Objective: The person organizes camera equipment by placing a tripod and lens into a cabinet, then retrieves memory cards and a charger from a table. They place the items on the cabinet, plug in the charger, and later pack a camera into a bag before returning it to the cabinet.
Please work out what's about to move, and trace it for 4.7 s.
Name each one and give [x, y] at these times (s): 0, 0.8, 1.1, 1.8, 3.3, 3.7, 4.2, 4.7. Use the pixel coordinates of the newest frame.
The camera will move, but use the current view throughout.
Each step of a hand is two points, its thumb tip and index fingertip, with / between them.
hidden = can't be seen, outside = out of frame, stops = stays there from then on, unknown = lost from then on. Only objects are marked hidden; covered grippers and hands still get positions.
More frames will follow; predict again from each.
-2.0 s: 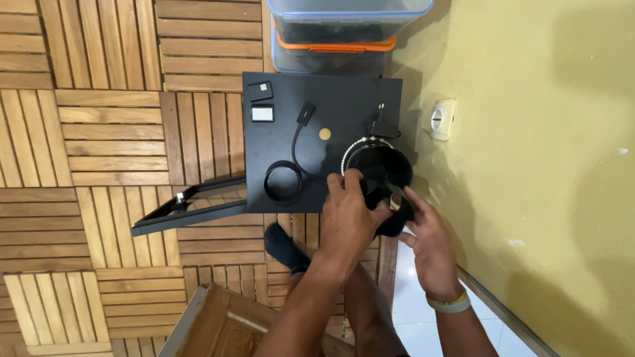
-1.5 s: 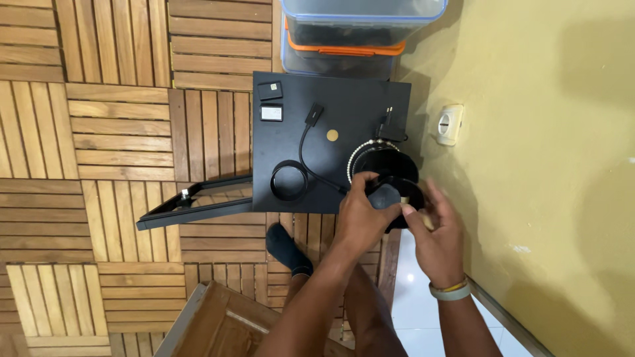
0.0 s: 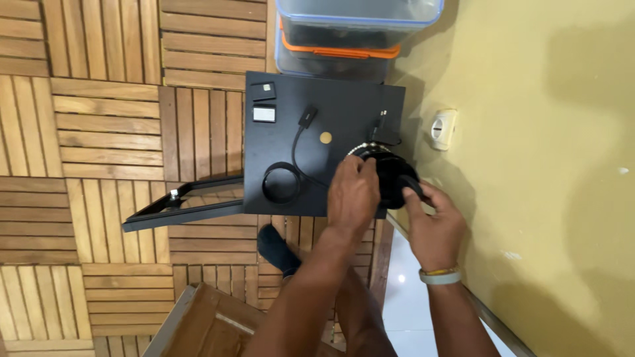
black petal lens hood: [391, 179] [392, 170] [395, 170] [365, 187] stops
round black lens ring: [281, 182] [281, 182] [281, 182] [281, 206] hidden hidden hidden hidden
short black adapter cable: [295, 154] [295, 154] [295, 154] [295, 154] [315, 139] [315, 149] [338, 56] [353, 39]
left hand: [373, 168]/[373, 159] [374, 174]/[369, 162] [329, 209]/[313, 189] [301, 193]/[294, 186] [318, 141]/[310, 146] [315, 152]/[311, 155] [342, 72]/[335, 68] [330, 175]/[328, 166]
right hand: [408, 189]/[417, 180] [383, 185]/[390, 174] [378, 180]/[389, 179] [384, 214]/[390, 197] [409, 168]/[418, 161] [445, 152]/[449, 147] [379, 110]/[371, 94] [409, 46]/[417, 40]

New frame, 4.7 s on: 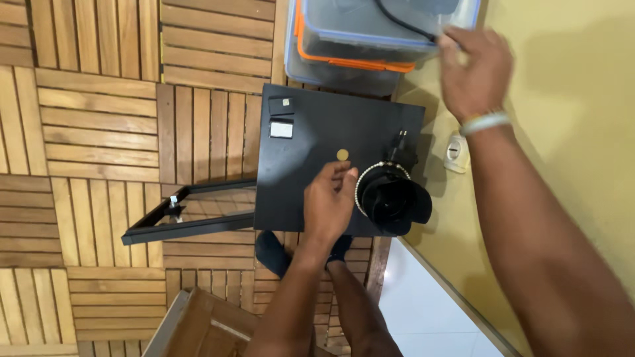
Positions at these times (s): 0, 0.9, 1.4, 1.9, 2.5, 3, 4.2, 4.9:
short black adapter cable: [399, 22] outside stops
black power adapter plug: [402, 155] [423, 120] hidden hidden [429, 119] [417, 119] [399, 206] hidden
left hand: [354, 170]/[348, 162] [413, 135]/[415, 114] [409, 121]/[416, 115] [414, 124]/[428, 111] [412, 127]/[420, 125] [413, 130]/[415, 109] [227, 312]/[195, 270] [393, 351]/[378, 305]
right hand: [440, 42]/[447, 37] [413, 177]/[421, 166] [386, 218]/[387, 212] [384, 199]/[382, 193] [426, 160]/[433, 148] [404, 154]/[404, 145] [286, 341]/[295, 307] outside

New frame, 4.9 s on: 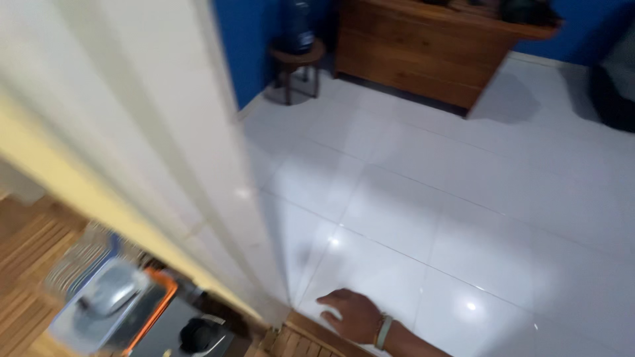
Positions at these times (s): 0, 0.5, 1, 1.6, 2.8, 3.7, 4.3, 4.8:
left hand: [257, 328]/[236, 317] [370, 307]/[352, 284] [395, 261]/[384, 240] [489, 160]/[476, 149] outside outside outside outside
right hand: [324, 316]/[320, 304] [463, 293]/[460, 279] [465, 269]/[466, 258] [538, 164]/[539, 159] outside outside [591, 9]/[595, 10] outside

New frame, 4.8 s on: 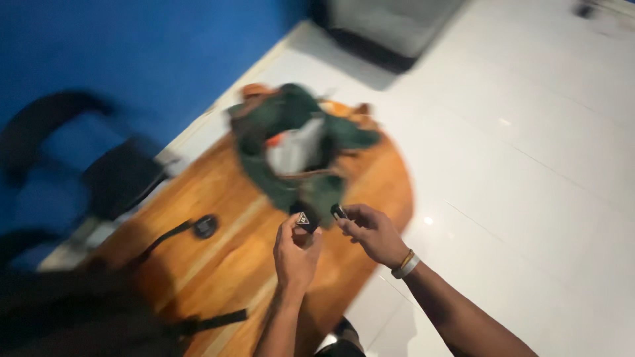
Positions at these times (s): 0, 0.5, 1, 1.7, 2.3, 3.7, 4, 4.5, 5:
black camera battery with printed label: [338, 212] outside outside hidden hidden outside outside outside outside
black camera battery with small sticker: [305, 219] outside outside hidden hidden hidden hidden hidden hidden
left hand: [318, 231]/[302, 216] outside outside unknown
right hand: [341, 221]/[339, 213] outside outside unknown

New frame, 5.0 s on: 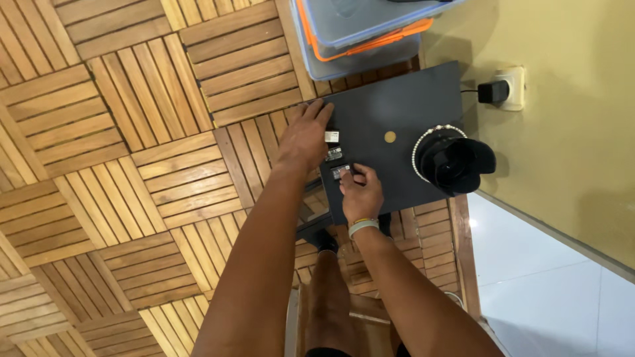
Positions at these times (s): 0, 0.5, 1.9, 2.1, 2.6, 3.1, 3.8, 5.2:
black camera battery with printed label: [333, 154] [333, 154] [332, 156] [329, 158] [306, 246] stops
black camera battery with small sticker: [341, 172] [331, 170] [335, 166] [331, 169] [312, 263] stops
camera battery with white label: [331, 137] [331, 137] [328, 141] [326, 143] [296, 227] stops
black camera battery with square sticker: [325, 121] [317, 126] [326, 125] [323, 127] [289, 207] stops
left hand: [316, 143]/[329, 105] [305, 147]/[300, 114] [317, 154]/[312, 119] [316, 160]/[307, 124] [326, 272]/[301, 237] outside outside unknown
right hand: [343, 172]/[350, 167] [332, 178]/[348, 164] [344, 144]/[332, 115] [341, 150]/[332, 116] [393, 248]/[400, 213] outside outside unknown

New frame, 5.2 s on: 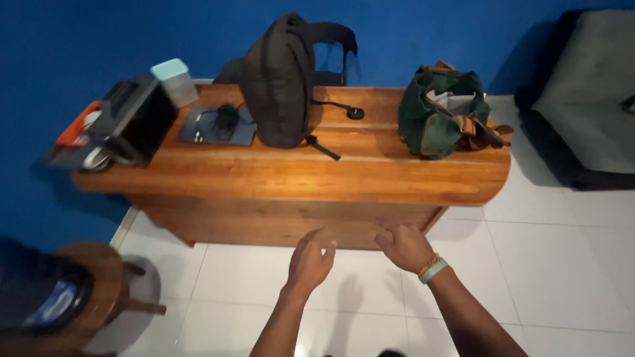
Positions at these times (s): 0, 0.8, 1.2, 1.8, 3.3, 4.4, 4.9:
black lens cap: [355, 113] [359, 129] [348, 133] [199, 310] hidden hidden hidden
left hand: [332, 242]/[322, 229] [334, 146]/[328, 139] [318, 162]/[318, 160] [184, 318]/[175, 324] unknown
right hand: [376, 238]/[380, 229] [360, 137]/[367, 122] [342, 137]/[348, 133] [215, 315]/[181, 307] unknown

